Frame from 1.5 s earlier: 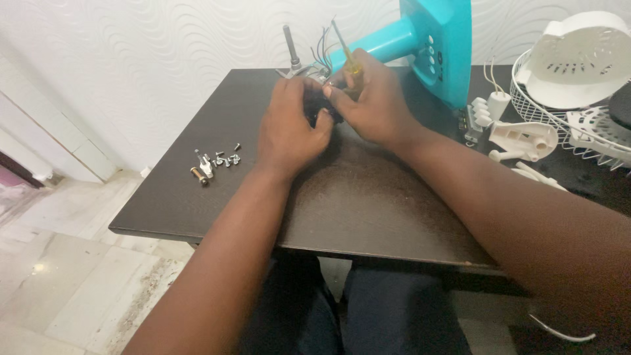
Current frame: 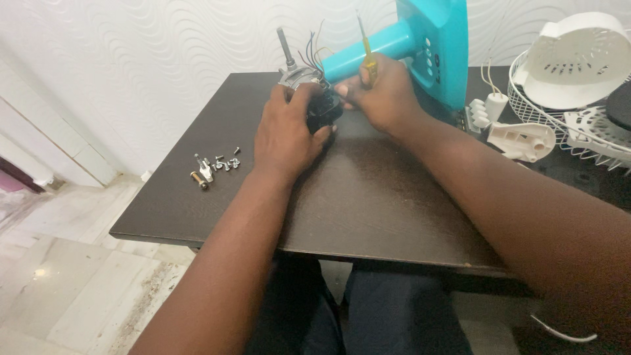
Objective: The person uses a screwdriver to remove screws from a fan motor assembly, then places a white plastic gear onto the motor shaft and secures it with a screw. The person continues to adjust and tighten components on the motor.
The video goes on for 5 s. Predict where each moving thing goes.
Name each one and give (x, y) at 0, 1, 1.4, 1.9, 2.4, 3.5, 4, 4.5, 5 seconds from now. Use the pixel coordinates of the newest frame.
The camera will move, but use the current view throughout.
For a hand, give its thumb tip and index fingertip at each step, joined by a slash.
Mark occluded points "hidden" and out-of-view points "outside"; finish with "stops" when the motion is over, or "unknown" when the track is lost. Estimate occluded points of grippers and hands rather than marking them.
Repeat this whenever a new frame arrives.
grey fan motor with black gearbox: (310, 89) (308, 89) (308, 91) (309, 91) (320, 97) (318, 97) (314, 97) (311, 95) (309, 93)
yellow-handled screwdriver: (370, 61) (367, 60) (356, 77) (354, 85) (373, 54) (374, 56) (369, 92) (375, 103) (365, 112)
left hand: (328, 131)/(317, 92) (318, 131)/(321, 88) (320, 130)/(302, 78) (331, 129)/(308, 89) (310, 130)/(318, 95) (314, 130)/(309, 99) (306, 127)/(299, 99) stops
right hand: (341, 87)/(355, 79) (338, 87)/(355, 78) (343, 110)/(354, 100) (345, 119)/(359, 108) (362, 53)/(355, 68) (360, 52)/(362, 55) (359, 110)/(366, 110) (361, 137)/(362, 127) (359, 128)/(361, 128)

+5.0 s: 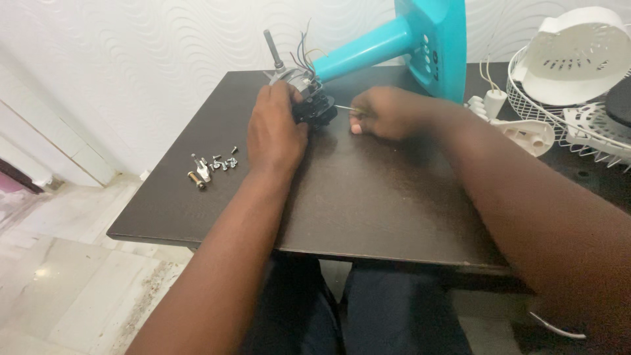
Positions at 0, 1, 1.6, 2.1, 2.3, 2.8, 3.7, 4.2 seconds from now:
grey fan motor with black gearbox: (305, 93) (305, 98) (309, 98) (311, 97) (309, 97) (288, 92) stops
yellow-handled screwdriver: (362, 111) (362, 86) (364, 83) (369, 83) (369, 97) (356, 87) (335, 93) (333, 93)
right hand: (356, 127)/(359, 128) (339, 100)/(346, 106) (333, 94)/(339, 99) (334, 92)/(347, 96) (344, 74)/(344, 95) (343, 100)/(347, 68) (340, 98)/(344, 87) (338, 88)/(342, 86)

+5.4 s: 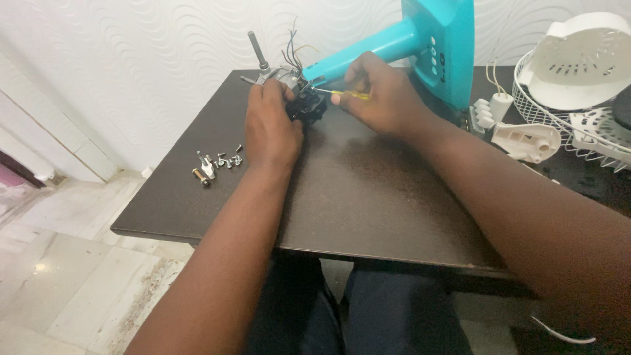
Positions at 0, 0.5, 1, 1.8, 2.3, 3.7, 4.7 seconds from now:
right hand: (339, 101)/(353, 80) (338, 104)/(348, 84) (343, 100)/(356, 84) (341, 91)/(358, 91) (345, 89)/(357, 90) (339, 87)/(350, 86) (348, 104)/(353, 89)

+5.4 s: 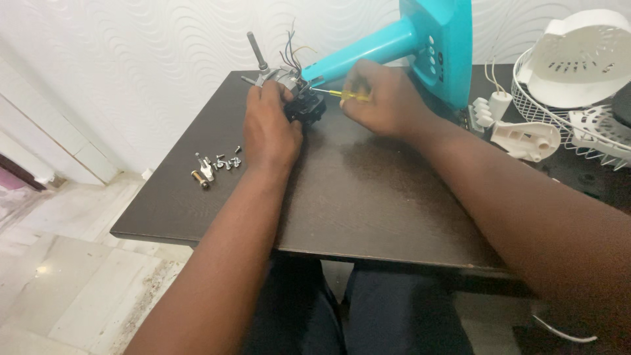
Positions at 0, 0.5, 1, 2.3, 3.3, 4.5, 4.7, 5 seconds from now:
yellow-handled screwdriver: (345, 95) (335, 95) (346, 96) (333, 99) (333, 98) (344, 101) stops
left hand: (296, 125)/(285, 97) (296, 124)/(285, 97) (295, 126)/(285, 98) (297, 126)/(284, 99) (301, 125)/(294, 97) (300, 123)/(261, 71) (300, 122)/(254, 76) (296, 119)/(262, 84)
right hand: (347, 104)/(353, 92) (344, 97)/(362, 106) (343, 103)/(350, 93) (332, 106)/(344, 104) (332, 103)/(346, 112) (330, 117)/(331, 84) (330, 120)/(330, 83) (332, 123)/(335, 88)

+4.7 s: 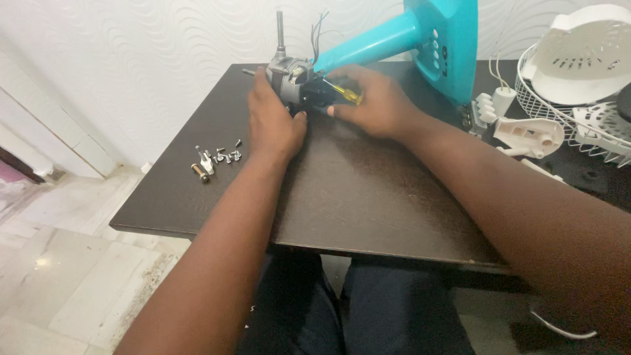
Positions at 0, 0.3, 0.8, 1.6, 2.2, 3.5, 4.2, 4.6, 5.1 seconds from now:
left hand: (302, 115)/(255, 67) (297, 112)/(263, 75) (302, 107)/(269, 70) (301, 105)/(271, 59) (306, 106)/(273, 59) (301, 97)/(279, 66) stops
right hand: (332, 112)/(333, 75) (334, 116)/(337, 80) (332, 120)/(333, 85) (333, 119)/(333, 87) (332, 118)/(331, 89) (327, 110)/(334, 109) stops

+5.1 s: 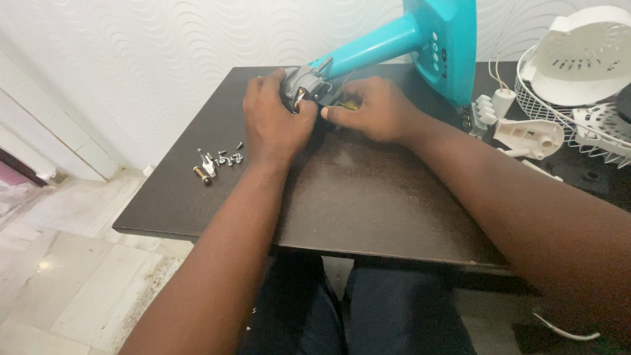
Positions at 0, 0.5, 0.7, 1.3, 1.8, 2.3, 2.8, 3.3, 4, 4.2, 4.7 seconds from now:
yellow-handled screwdriver: (348, 105) (349, 104) (349, 104) (350, 101) (352, 95) (352, 98) (351, 97) (352, 98) (357, 96) (354, 94) (363, 102)
left hand: (302, 102)/(280, 73) (299, 100)/(279, 74) (299, 98)/(279, 78) (300, 95)/(271, 75) (291, 92)/(267, 73) (290, 91)/(270, 74) (294, 93)/(272, 70) (303, 96)/(274, 63) (310, 107)/(274, 68) (309, 106)/(274, 66) (303, 110)/(276, 71)
right hand: (325, 113)/(336, 112) (327, 112)/(337, 111) (327, 111)/(334, 107) (328, 106)/(343, 99) (333, 102)/(345, 99) (336, 103)/(346, 93) (338, 103)/(349, 92) (340, 104)/(350, 95) (350, 102)/(355, 92) (357, 101)/(359, 94) (361, 108)/(368, 99)

